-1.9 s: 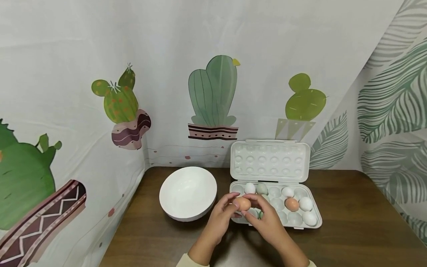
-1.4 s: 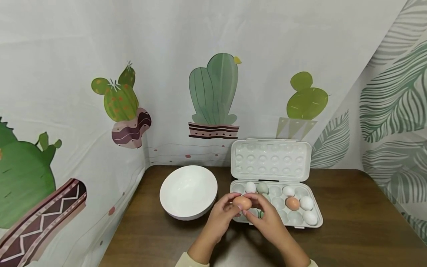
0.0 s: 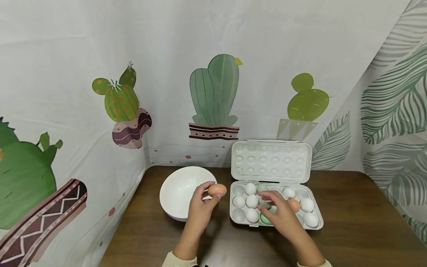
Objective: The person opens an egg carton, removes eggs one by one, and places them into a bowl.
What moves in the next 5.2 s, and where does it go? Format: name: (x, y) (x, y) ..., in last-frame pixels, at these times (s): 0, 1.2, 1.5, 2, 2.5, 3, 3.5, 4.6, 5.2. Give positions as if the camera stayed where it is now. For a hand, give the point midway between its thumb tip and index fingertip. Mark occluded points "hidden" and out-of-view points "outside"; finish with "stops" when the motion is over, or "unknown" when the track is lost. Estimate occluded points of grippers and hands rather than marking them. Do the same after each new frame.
brown egg: (218, 191) (198, 191) (196, 195) (195, 199) (197, 201) stops
left hand: (213, 187) (195, 188) (193, 192) (192, 197) (193, 199) (193, 200) (192, 200) (192, 198) (192, 196)
right hand: (254, 200) (257, 208) (257, 211) (257, 213) (259, 214) (259, 215) (259, 214) (260, 212) (259, 210)

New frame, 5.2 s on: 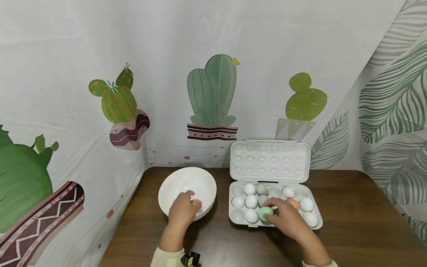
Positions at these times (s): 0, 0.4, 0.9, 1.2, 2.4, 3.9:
mint green egg: (266, 214) (265, 211) (260, 207) (257, 208) (251, 210) (244, 211)
left hand: (191, 197) (196, 192) (206, 192) (213, 194) (238, 210) (242, 211)
right hand: (258, 210) (258, 207) (253, 205) (250, 206) (245, 207) (239, 209)

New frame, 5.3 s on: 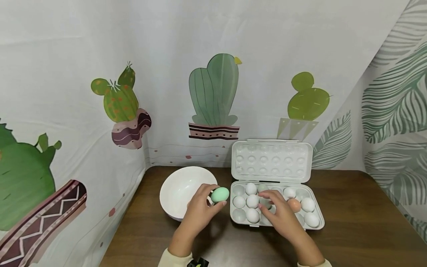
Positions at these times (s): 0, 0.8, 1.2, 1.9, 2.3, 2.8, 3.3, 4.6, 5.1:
mint green egg: (220, 194) (208, 191) (206, 192) (205, 197) (205, 198) (204, 199) stops
left hand: (219, 194) (206, 191) (204, 192) (203, 195) (203, 196) (202, 197) (202, 199) (200, 201) (198, 198)

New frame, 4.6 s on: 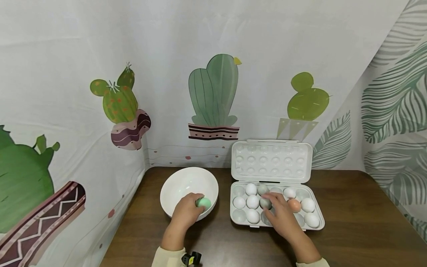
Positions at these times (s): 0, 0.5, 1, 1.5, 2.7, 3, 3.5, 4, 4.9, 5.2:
grey-green egg: (265, 202) (265, 202) (265, 202) (266, 202) (268, 197) (267, 196) (261, 198) (253, 202) (245, 206) (244, 206)
left hand: (200, 202) (198, 199) (199, 198) (197, 196) (201, 187) (209, 189) (224, 197) (236, 204) (242, 206) (241, 205)
right hand: (258, 201) (259, 202) (260, 201) (259, 202) (262, 197) (261, 196) (256, 196) (248, 200) (242, 204) (243, 203)

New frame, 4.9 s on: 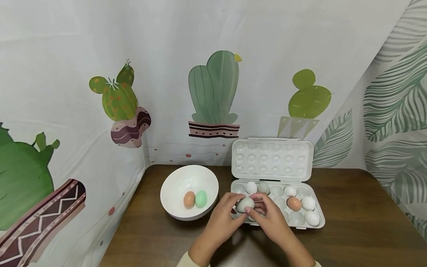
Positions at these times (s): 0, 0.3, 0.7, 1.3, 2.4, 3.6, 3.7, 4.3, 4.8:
grey-green egg: (246, 205) (244, 204) (235, 199) (223, 192) (211, 188) (201, 197) (200, 197) (199, 201) (199, 202)
left hand: (242, 204) (241, 203) (233, 198) (221, 190) (209, 186) (198, 195) (198, 196) (195, 202) (194, 202)
right hand: (243, 202) (243, 201) (246, 200) (247, 202) (247, 204) (246, 210) stops

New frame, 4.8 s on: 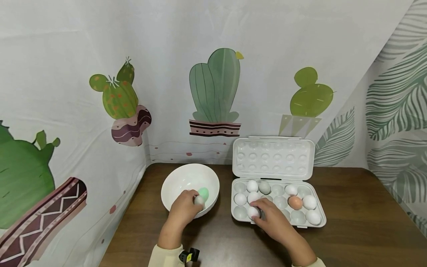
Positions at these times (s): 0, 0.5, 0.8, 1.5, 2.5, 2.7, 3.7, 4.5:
white egg: (253, 213) (254, 213) (253, 213) hidden (253, 213) (253, 213) (252, 207) (249, 204)
left hand: (195, 201) (196, 201) (196, 201) (196, 201) (196, 199) (196, 198) (209, 188) (229, 198)

